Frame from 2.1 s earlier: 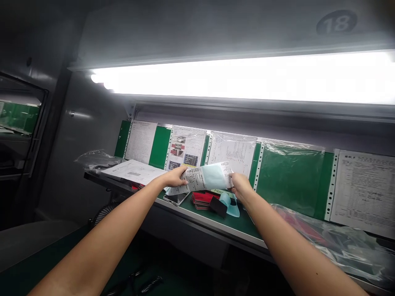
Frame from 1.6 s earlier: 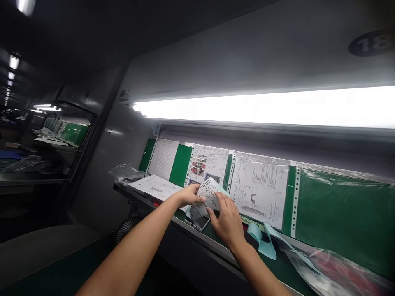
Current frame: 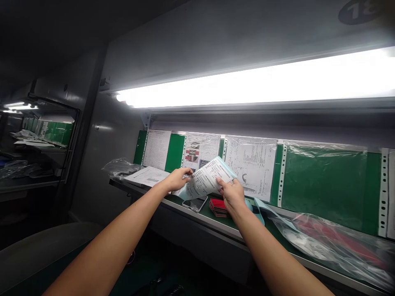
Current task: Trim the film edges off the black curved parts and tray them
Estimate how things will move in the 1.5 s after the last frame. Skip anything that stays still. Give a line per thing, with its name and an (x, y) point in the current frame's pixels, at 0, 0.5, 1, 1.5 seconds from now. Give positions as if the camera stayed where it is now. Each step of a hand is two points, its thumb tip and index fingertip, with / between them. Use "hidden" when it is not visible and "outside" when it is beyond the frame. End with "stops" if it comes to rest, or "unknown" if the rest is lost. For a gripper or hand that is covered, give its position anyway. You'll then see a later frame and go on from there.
strip of white labels on light blue backing: (207, 178) (215, 178) (227, 176) (256, 218)
left hand: (191, 179)/(194, 177) (194, 179)/(194, 178) (196, 191)/(198, 177) (241, 225)/(249, 208)
right hand: (217, 176)/(225, 173) (230, 171)/(236, 168) (245, 168)/(251, 163) (279, 158)/(277, 151)

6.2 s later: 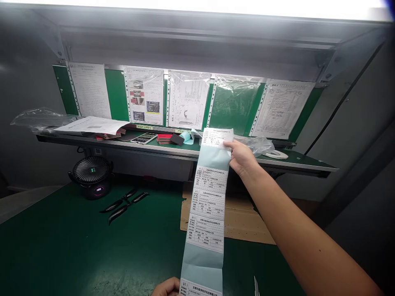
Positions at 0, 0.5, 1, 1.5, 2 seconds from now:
strip of white labels on light blue backing: (209, 210) (210, 210) (204, 210) (206, 194) (207, 206)
right hand: (222, 142)/(221, 136) (226, 139)/(225, 134) (219, 139)/(217, 133) (225, 128)/(226, 120) unknown

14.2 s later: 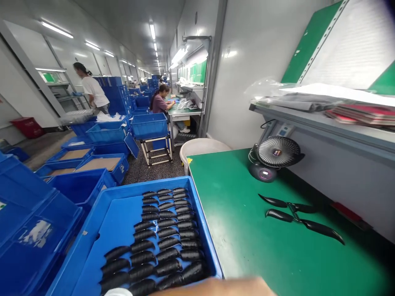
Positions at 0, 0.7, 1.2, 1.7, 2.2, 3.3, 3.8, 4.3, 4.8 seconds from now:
left hand: (280, 273)/(274, 272) outside outside unknown

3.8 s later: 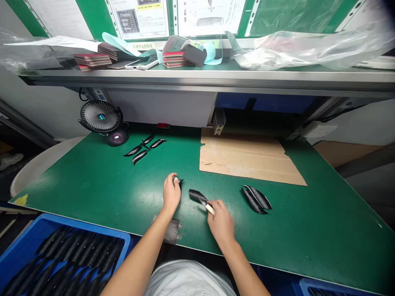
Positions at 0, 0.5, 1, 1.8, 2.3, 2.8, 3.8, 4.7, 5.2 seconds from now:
silver utility knife: (210, 209) (234, 202) (202, 226) (203, 219) (207, 220) (258, 202) hidden (208, 231) (212, 227)
stack of black curved parts: (178, 184) (190, 190) stops
stack of black curved parts: (198, 197) (196, 204) (182, 195) (178, 196) (187, 201) (173, 186) hidden (180, 184) (180, 184)
stack of black curved parts: (252, 201) (252, 201) (252, 201) (252, 201) (252, 201) (253, 198) (192, 205) (190, 212) (194, 212)
left hand: (176, 177)/(176, 177) (198, 178)/(205, 190) (171, 169)/(180, 179) (165, 173)/(175, 180) (175, 175)/(181, 184) (175, 180)/(173, 179) (157, 176)/(162, 199) (146, 181)/(154, 210) (151, 181)/(157, 210)
right hand: (212, 209)/(207, 203) (229, 209)/(223, 192) (204, 226)/(194, 222) (209, 226)/(204, 216) (197, 215)/(197, 230) (247, 199)/(249, 204) unknown

